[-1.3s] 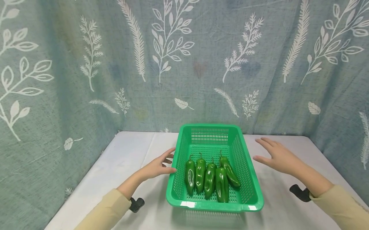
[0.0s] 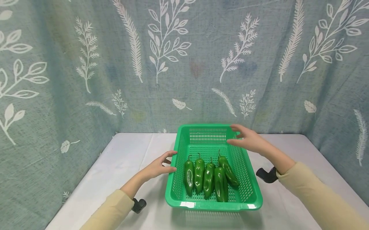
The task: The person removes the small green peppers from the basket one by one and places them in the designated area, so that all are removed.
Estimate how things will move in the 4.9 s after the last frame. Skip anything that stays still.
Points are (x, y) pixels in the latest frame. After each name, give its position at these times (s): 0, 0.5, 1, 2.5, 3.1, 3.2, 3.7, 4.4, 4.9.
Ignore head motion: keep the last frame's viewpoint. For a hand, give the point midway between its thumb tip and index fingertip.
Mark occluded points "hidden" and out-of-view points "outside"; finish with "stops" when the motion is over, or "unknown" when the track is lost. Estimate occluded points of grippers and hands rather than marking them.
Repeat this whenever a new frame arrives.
small green pepper: (228, 171) (228, 171) (228, 171) (228, 172) (228, 172) (228, 172) (226, 167) (223, 157) (221, 156)
right hand: (221, 133) (213, 136) (214, 141) (214, 161) (214, 163) (214, 163) (212, 156) (211, 145) (211, 144)

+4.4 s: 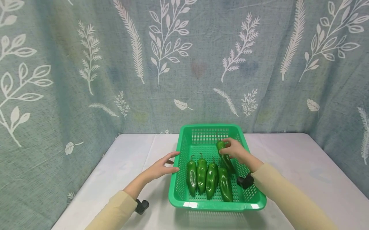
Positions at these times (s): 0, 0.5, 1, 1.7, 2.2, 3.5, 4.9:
small green pepper: (225, 157) (223, 156) (228, 151) (243, 141) (251, 139) (260, 154) (266, 165)
right hand: (213, 145) (213, 144) (219, 137) (234, 128) (242, 125) (251, 142) (253, 153)

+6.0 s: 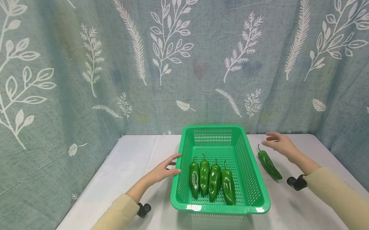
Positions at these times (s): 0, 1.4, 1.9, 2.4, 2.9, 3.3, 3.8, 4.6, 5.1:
small green pepper: (228, 187) (228, 187) (228, 187) (228, 187) (228, 187) (228, 187) (228, 188) (226, 183) (224, 176)
right hand: (256, 137) (222, 141) (213, 148) (212, 153) (214, 164) (216, 171) (217, 177) (214, 168) (213, 159)

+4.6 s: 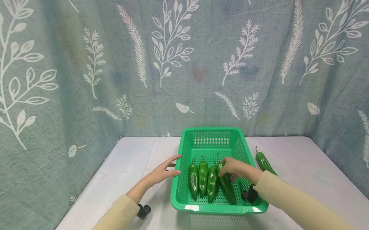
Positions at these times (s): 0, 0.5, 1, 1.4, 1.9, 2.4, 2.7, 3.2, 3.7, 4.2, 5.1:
small green pepper: (225, 183) (223, 176) (228, 164) (235, 155) (251, 149) (262, 144) (268, 142) (275, 146) (281, 152) (278, 156) (276, 165)
right hand: (213, 168) (213, 160) (217, 150) (225, 141) (240, 134) (253, 129) (258, 127) (266, 131) (271, 139) (268, 145) (264, 152)

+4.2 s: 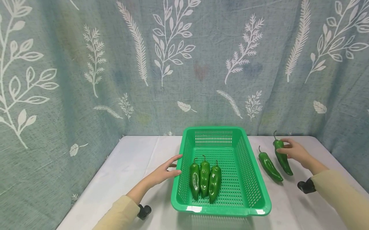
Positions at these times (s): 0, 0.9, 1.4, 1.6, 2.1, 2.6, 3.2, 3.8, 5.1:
small green pepper: (282, 157) (280, 166) stops
right hand: (271, 145) (268, 153) (266, 154) (266, 154) (269, 148) (262, 137) (243, 138) (227, 143) (208, 158)

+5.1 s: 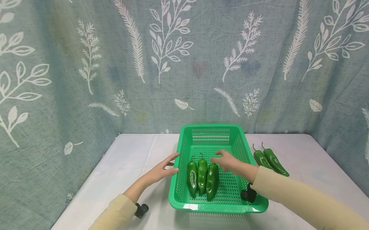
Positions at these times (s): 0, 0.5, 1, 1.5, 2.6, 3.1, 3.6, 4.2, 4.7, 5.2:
small green pepper: (213, 181) (213, 181) (212, 183) (211, 183) (212, 178) (211, 173) (216, 165) (225, 158) (236, 152) (250, 146)
right hand: (206, 156) (207, 162) (205, 173) (203, 174) (202, 165) (202, 159) (207, 152) (217, 143) (226, 138) (240, 132)

